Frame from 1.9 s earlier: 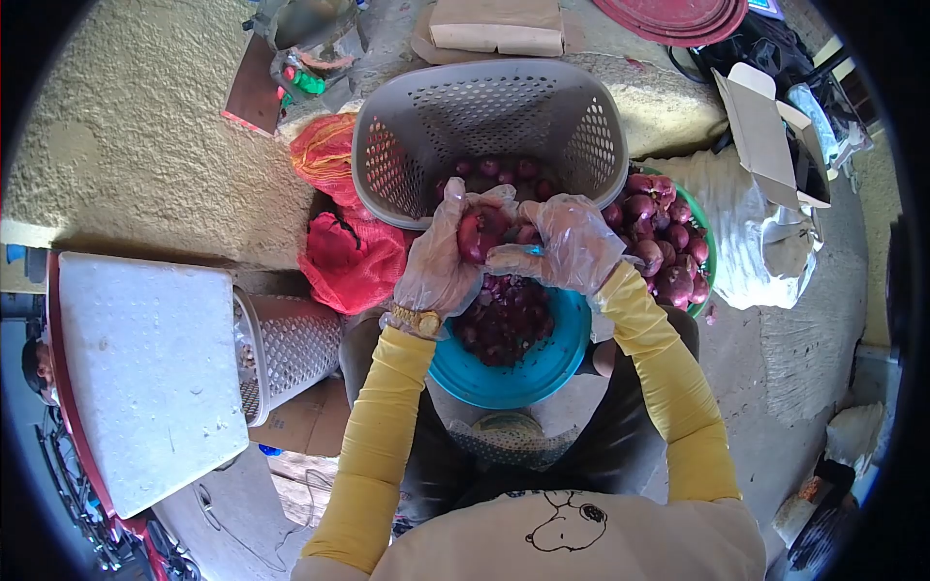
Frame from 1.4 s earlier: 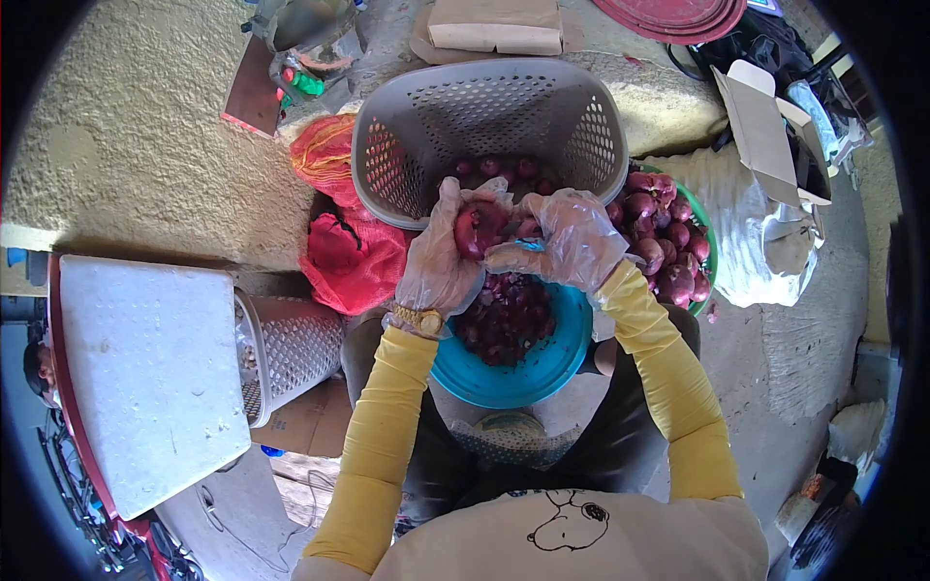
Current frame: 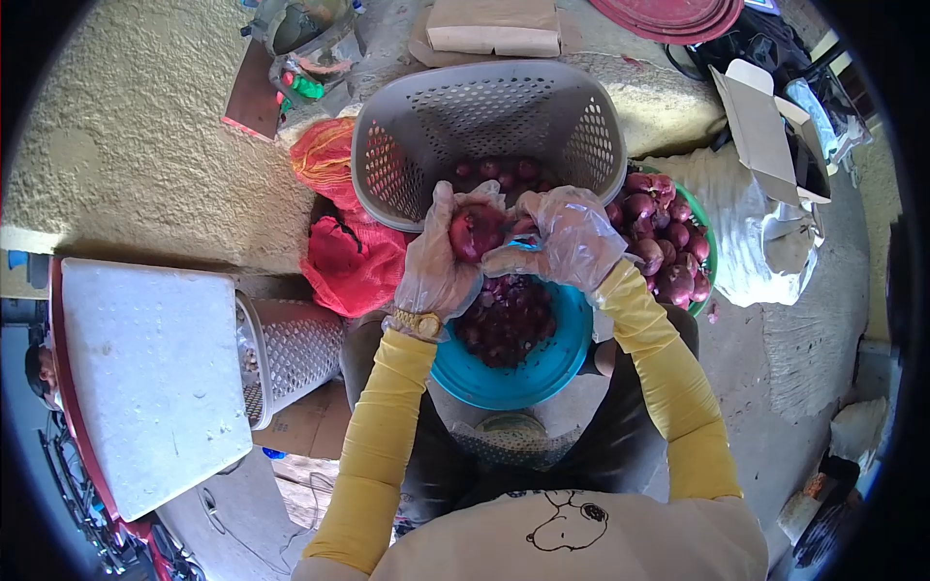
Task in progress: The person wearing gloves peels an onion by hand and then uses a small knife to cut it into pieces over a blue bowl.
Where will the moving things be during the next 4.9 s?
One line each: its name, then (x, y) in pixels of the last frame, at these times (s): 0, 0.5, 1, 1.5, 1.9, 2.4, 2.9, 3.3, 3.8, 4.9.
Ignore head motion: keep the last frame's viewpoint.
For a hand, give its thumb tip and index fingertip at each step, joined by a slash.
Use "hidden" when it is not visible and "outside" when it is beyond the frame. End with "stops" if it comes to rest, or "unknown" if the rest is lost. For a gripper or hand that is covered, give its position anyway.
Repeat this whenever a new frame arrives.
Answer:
large red onion: (475, 232) (480, 236) (478, 235) (475, 232) (474, 235) (478, 237) (473, 239) (479, 235) (443, 230) (456, 218)
small knife with pink handle: (517, 216) (519, 224) (519, 220) (522, 235) (520, 221) (518, 226) (517, 225) (520, 233) (530, 261) (523, 209)
left hand: (431, 187)/(481, 193) (443, 187)/(494, 204) (443, 190)/(490, 203) (435, 187)/(488, 196) (446, 192)/(486, 200) (444, 191)/(496, 207) (436, 192)/(485, 207) (446, 195)/(489, 203) (399, 199)/(451, 201) (413, 192)/(447, 188)
right hand: (494, 274)/(530, 217) (490, 274)/(527, 224) (494, 282)/(528, 224) (489, 273)/(514, 235) (492, 279)/(526, 225) (490, 277)/(520, 224) (490, 284)/(519, 231) (488, 270)/(518, 226) (484, 321)/(520, 285) (506, 209)/(502, 207)

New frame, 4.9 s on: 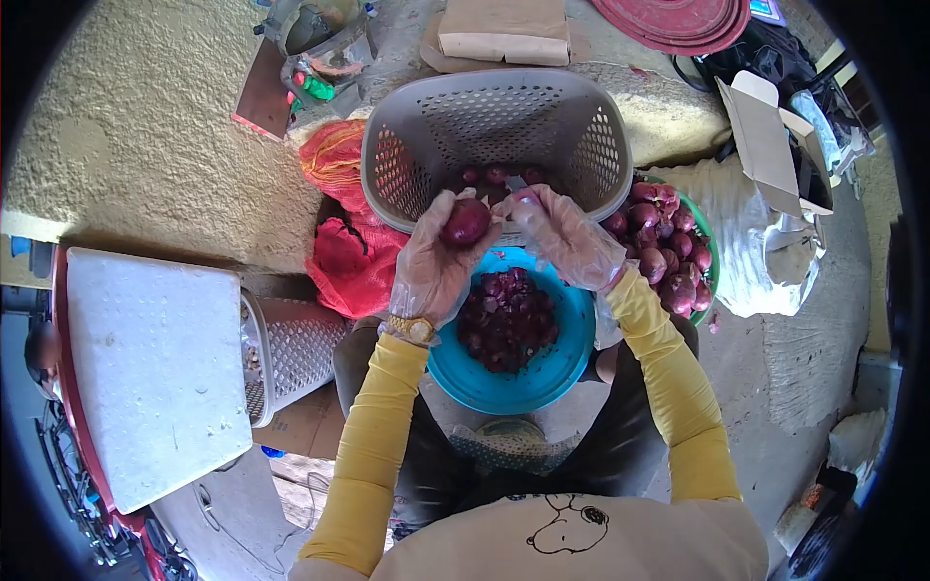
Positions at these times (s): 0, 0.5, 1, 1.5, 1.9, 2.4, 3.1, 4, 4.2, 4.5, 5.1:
large red onion: (465, 222) (484, 230) (488, 231) (486, 231) (488, 232) (487, 232) (490, 234) (469, 224) (457, 225) (461, 226) (476, 231)
small knife with pink handle: (532, 215) (526, 214) (528, 219) (527, 215) (527, 220) (527, 219) (531, 232) (540, 266) (545, 266) (545, 264) (514, 224)
left hand: (425, 196)/(457, 193) (439, 190)/(505, 206) (445, 193)/(507, 209) (449, 196)/(495, 207) (447, 196)/(490, 209) (448, 196)/(491, 206) (461, 196)/(490, 201) (437, 199)/(463, 192) (419, 197)/(453, 192) (424, 194)/(461, 190) (445, 195)/(479, 190)
right hand: (515, 215)/(511, 213) (496, 272)/(526, 225) (496, 265)/(523, 226) (499, 263)/(531, 228) (497, 263)/(532, 223) (498, 267)/(526, 227) (503, 259)/(520, 235) (500, 328)/(529, 290) (505, 332)/(532, 290) (502, 331)/(518, 291) (484, 272)/(505, 228)

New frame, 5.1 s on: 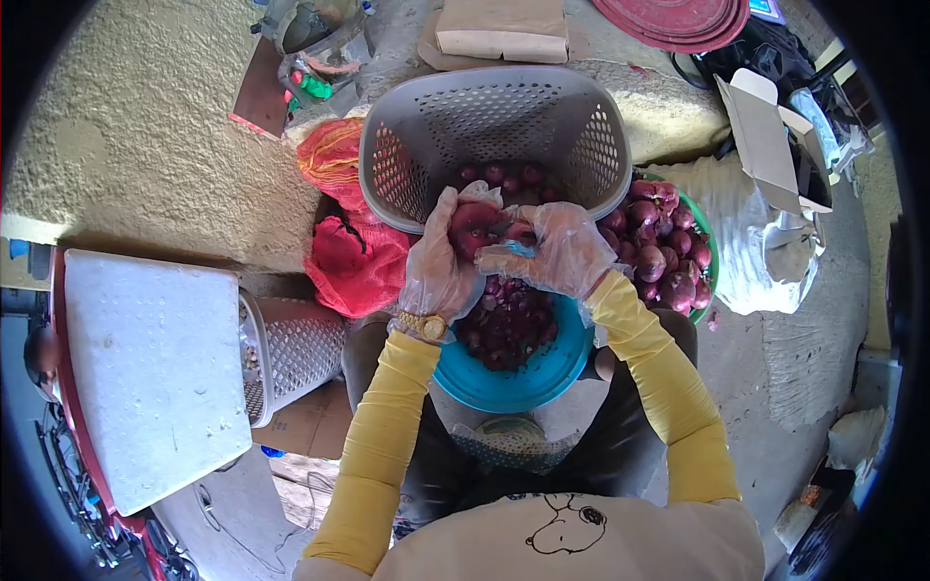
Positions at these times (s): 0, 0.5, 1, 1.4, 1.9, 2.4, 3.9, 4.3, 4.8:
small knife with pink handle: (513, 222) (515, 225) (520, 237) (517, 219) (521, 227) (517, 224) (531, 252) (521, 237) (525, 230)
left hand: (443, 193)/(478, 188) (446, 192)/(482, 188) (443, 195)/(483, 194) (435, 193)/(481, 192) (439, 191)/(484, 194) (433, 188)/(478, 193) (415, 195)/(460, 192) (428, 191)/(480, 197) (450, 188)/(509, 214)
right hand: (483, 270)/(504, 226) (485, 257)/(503, 228) (489, 272)/(515, 247) (494, 259)/(520, 225) (490, 249)/(511, 239) (494, 263)/(523, 236) (497, 290)/(526, 270) (495, 301)/(513, 249) (499, 289)/(495, 216)

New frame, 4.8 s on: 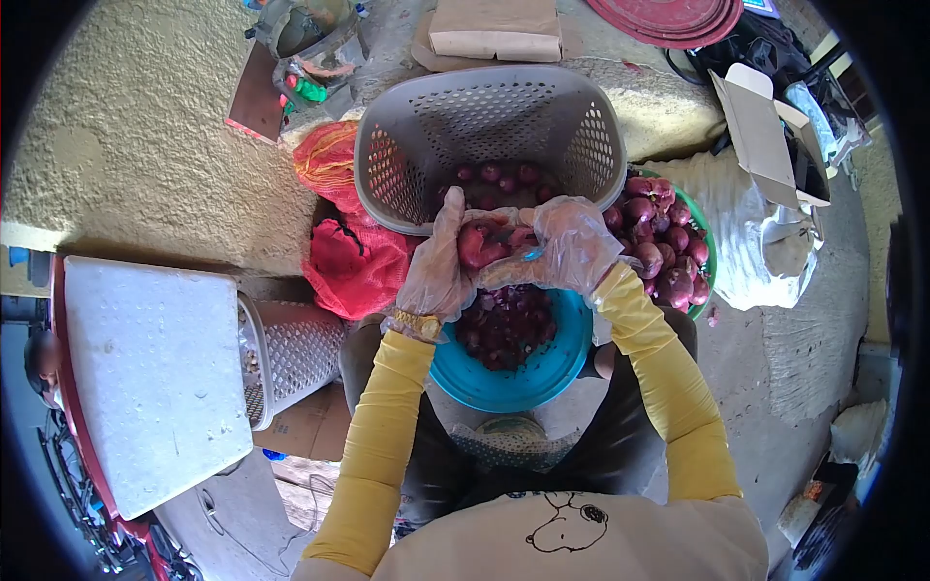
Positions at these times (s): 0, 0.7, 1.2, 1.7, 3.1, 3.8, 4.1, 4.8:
left hand: (443, 189)/(503, 214) (448, 191)/(505, 211) (448, 193)/(497, 212) (470, 224)/(479, 192) (448, 201)/(478, 207) (459, 202)/(497, 212) (458, 203)/(494, 210) (471, 209)/(497, 213)
right hand: (494, 288)/(489, 216) (493, 287)/(523, 250) (495, 278)/(516, 226) stops

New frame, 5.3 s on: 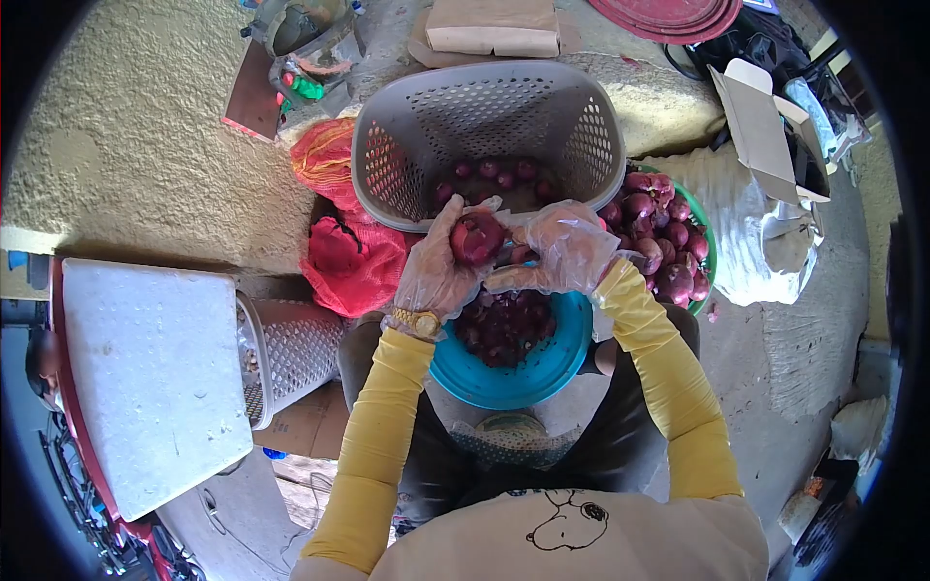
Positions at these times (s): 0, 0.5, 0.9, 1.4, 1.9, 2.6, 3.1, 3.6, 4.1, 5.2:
large red onion: (477, 238) (479, 238) (480, 237) (459, 226) (468, 230) (461, 234) (450, 235) (446, 239) (466, 234) (473, 228)
small knife with pink handle: (519, 241) (517, 222) (520, 236) (530, 255) (518, 216) (519, 247) (536, 266) (523, 260) (501, 222) (501, 218)
left hand: (450, 201)/(488, 204) (452, 201)/(490, 205) (446, 197)/(485, 199) (421, 197)/(467, 196) (433, 197)/(485, 202) (426, 203)/(469, 204) (420, 209)/(446, 200) (419, 205)/(453, 198) (426, 197)/(473, 200) (434, 204)/(481, 199)
right hand: (498, 293)/(510, 237) (491, 277)/(527, 229) (488, 272)/(514, 238) (496, 316)/(512, 273) (495, 270)/(516, 217) (483, 289)/(495, 263) (490, 303)/(530, 284) (494, 323)/(524, 284) (476, 272)/(503, 232) (474, 268)/(510, 230)

